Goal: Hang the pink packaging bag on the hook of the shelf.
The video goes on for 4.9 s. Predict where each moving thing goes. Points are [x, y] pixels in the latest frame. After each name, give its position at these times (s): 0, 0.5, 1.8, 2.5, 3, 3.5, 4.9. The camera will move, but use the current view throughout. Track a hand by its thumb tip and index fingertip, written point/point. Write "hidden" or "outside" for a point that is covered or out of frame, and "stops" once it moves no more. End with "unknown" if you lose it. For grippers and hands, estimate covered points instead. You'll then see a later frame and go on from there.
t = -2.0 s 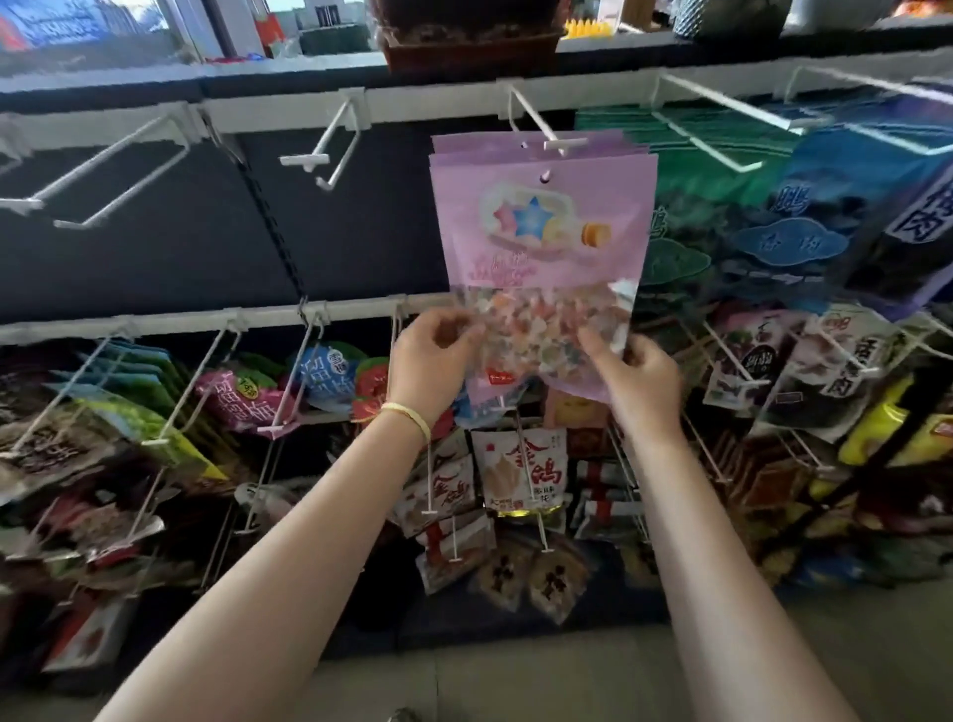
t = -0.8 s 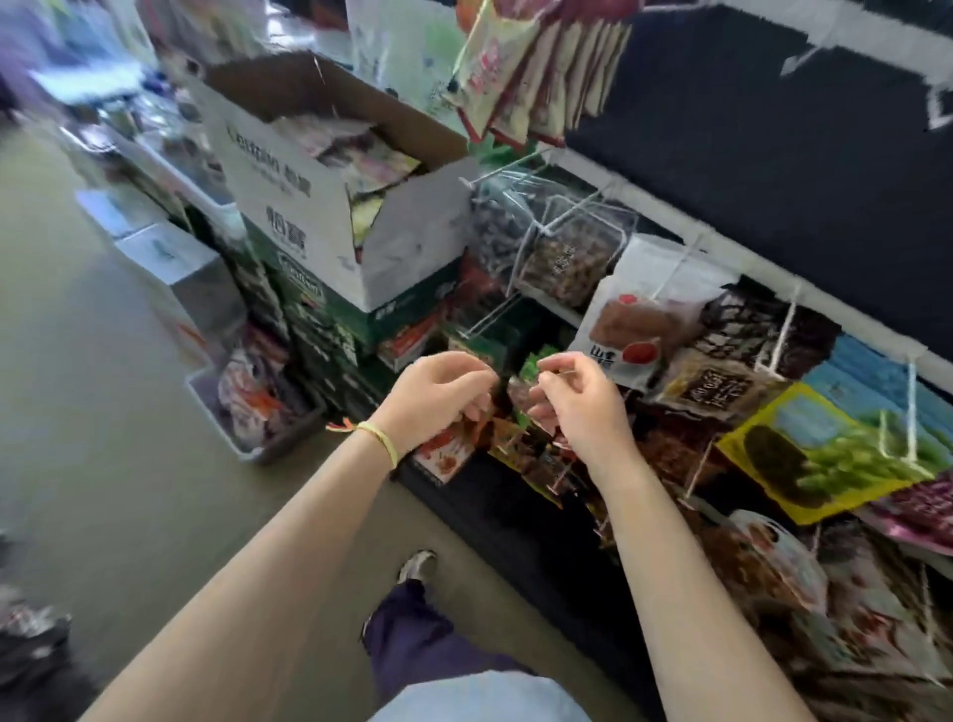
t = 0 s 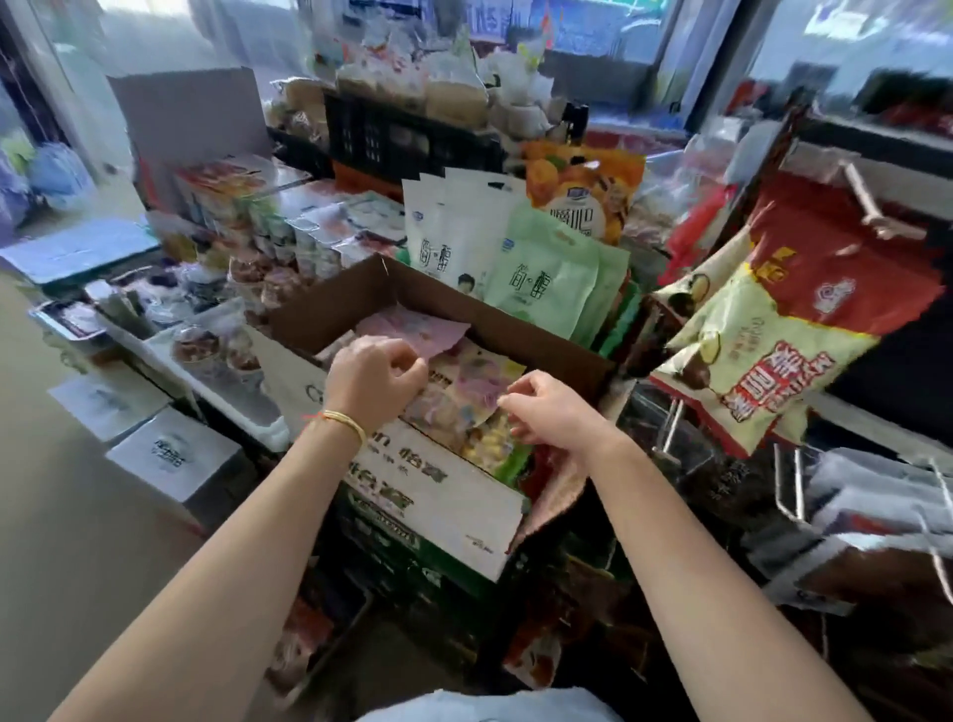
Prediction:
pink candy bag: [407, 333] [391, 332] [603, 424] outside outside hidden hidden
left hand: [421, 362]/[414, 376] [374, 326]/[364, 349] [548, 331]/[559, 366] outside outside unknown
right hand: [499, 397]/[504, 400] [413, 350]/[411, 354] [701, 451]/[677, 436] outside outside unknown

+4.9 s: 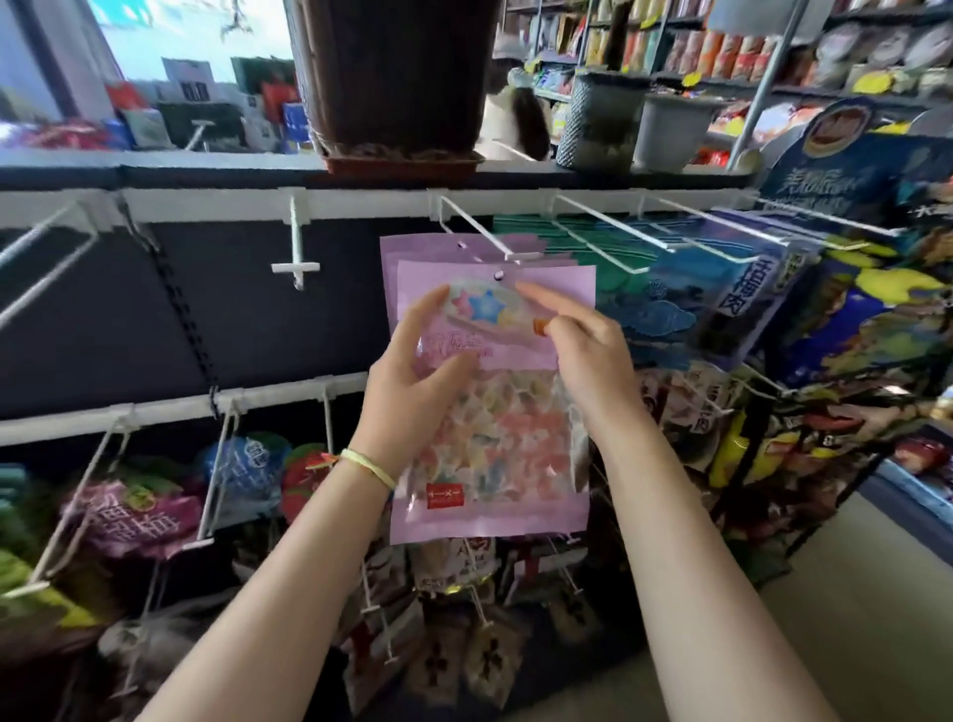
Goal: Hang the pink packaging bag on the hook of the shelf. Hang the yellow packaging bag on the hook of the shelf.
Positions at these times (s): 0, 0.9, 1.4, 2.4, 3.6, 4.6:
pink candy bag: [493, 399] [494, 352] [473, 361] stops
left hand: [467, 351]/[450, 287] [433, 459]/[429, 418] outside unknown
right hand: [557, 325]/[520, 284] [540, 470]/[527, 438] outside unknown

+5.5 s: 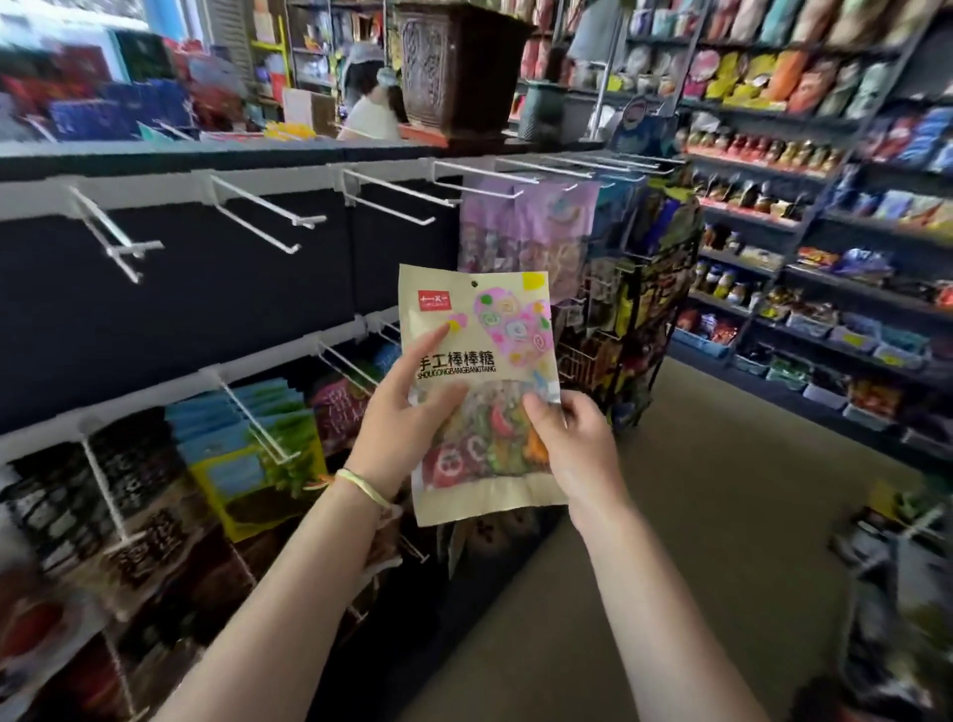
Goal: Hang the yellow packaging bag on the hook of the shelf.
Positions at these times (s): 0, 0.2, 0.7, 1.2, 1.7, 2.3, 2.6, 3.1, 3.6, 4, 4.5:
yellow lollipop bag: [481, 393] [509, 349] [526, 264] [516, 275] [500, 279] [469, 245] stops
left hand: [460, 377]/[452, 322] [490, 340]/[475, 285] [521, 279]/[512, 244] [521, 286]/[506, 241] [506, 289]/[497, 245] [484, 304]/[482, 292] [478, 378]/[490, 381] outside unknown
right hand: [527, 389]/[534, 391] [551, 347]/[555, 350] [565, 259]/[565, 267] [559, 270]/[561, 270] [550, 264]/[545, 265] [548, 314]/[543, 311] [506, 373]/[504, 378] outside unknown

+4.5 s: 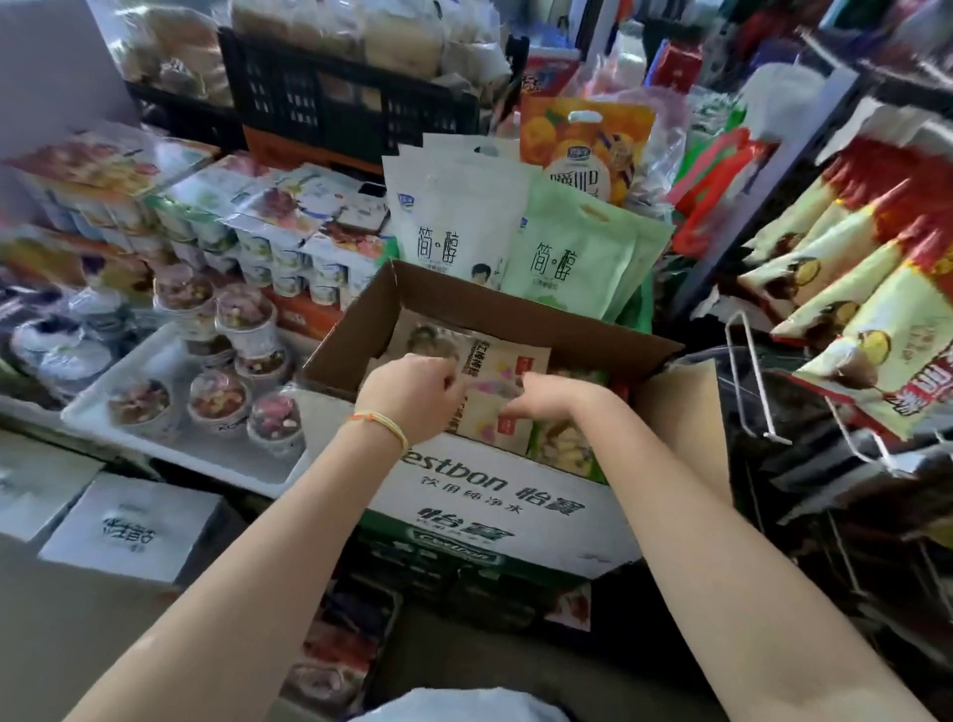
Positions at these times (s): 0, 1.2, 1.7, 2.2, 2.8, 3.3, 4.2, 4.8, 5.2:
yellow lollipop bag: [476, 390] [683, 401] outside outside outside outside outside outside outside
left hand: [453, 374]/[448, 389] [716, 319]/[663, 370] outside outside outside outside outside outside outside
right hand: [497, 405]/[525, 385] [809, 346]/[937, 282] outside outside outside outside outside outside outside

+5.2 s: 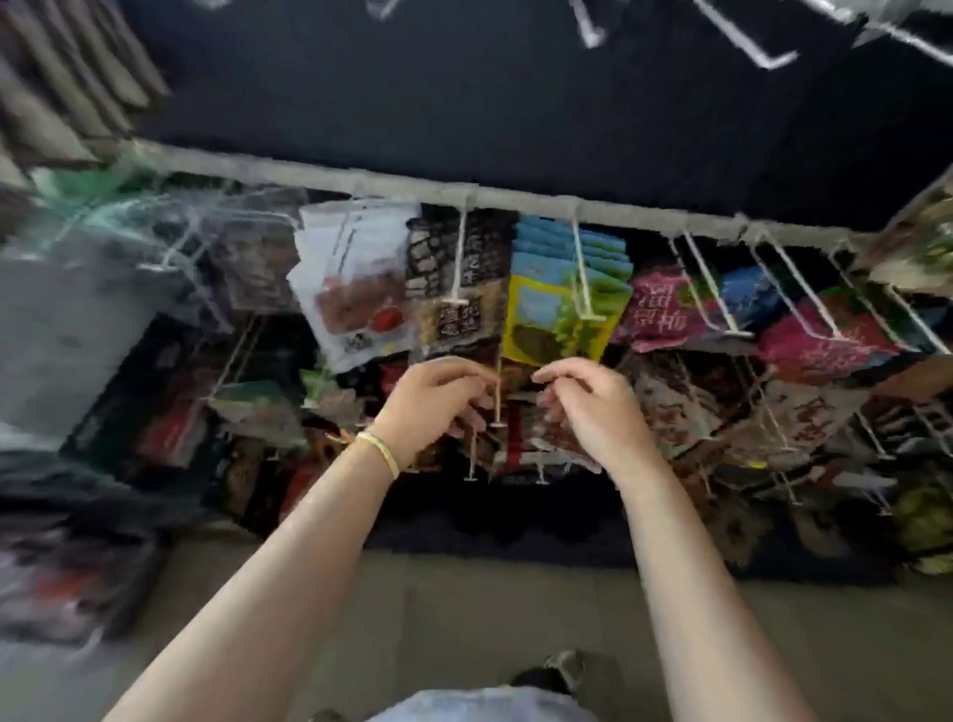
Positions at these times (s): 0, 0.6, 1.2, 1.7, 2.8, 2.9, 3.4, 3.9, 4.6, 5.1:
yellow lollipop bag: outside outside outside outside outside outside outside outside [582, 423] outside
open cardboard box: [67, 350] [67, 350] [67, 350] [65, 340] outside outside outside stops
left hand: [473, 383]/[496, 388] outside outside outside outside outside outside outside [559, 240]/[587, 276] outside
right hand: [563, 382]/[533, 384] [1, 351]/outside outside outside outside outside outside outside [797, 324]/[735, 381] outside

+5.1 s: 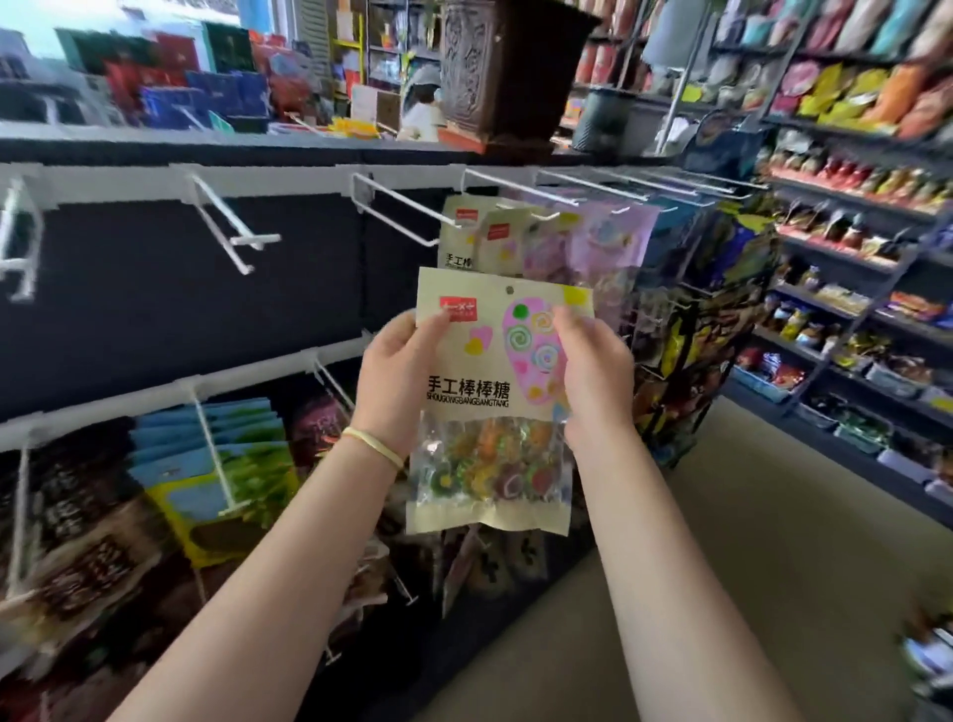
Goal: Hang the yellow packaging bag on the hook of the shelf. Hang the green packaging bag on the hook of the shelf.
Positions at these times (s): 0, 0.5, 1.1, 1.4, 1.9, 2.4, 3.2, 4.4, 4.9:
yellow lollipop bag: [496, 400] [576, 298] [580, 292] [577, 297] [555, 276] [508, 285] hidden hidden hidden
left hand: [444, 319]/[454, 319] [549, 289]/[535, 244] [552, 286]/[536, 238] [545, 287]/[533, 239] [514, 305]/[513, 250] [344, 533]/[364, 526] unknown
right hand: [556, 307]/[545, 329] [596, 225]/[584, 239] [585, 223]/[593, 243] [575, 225]/[580, 246] [555, 304]/[553, 293] [409, 492]/[405, 507] unknown

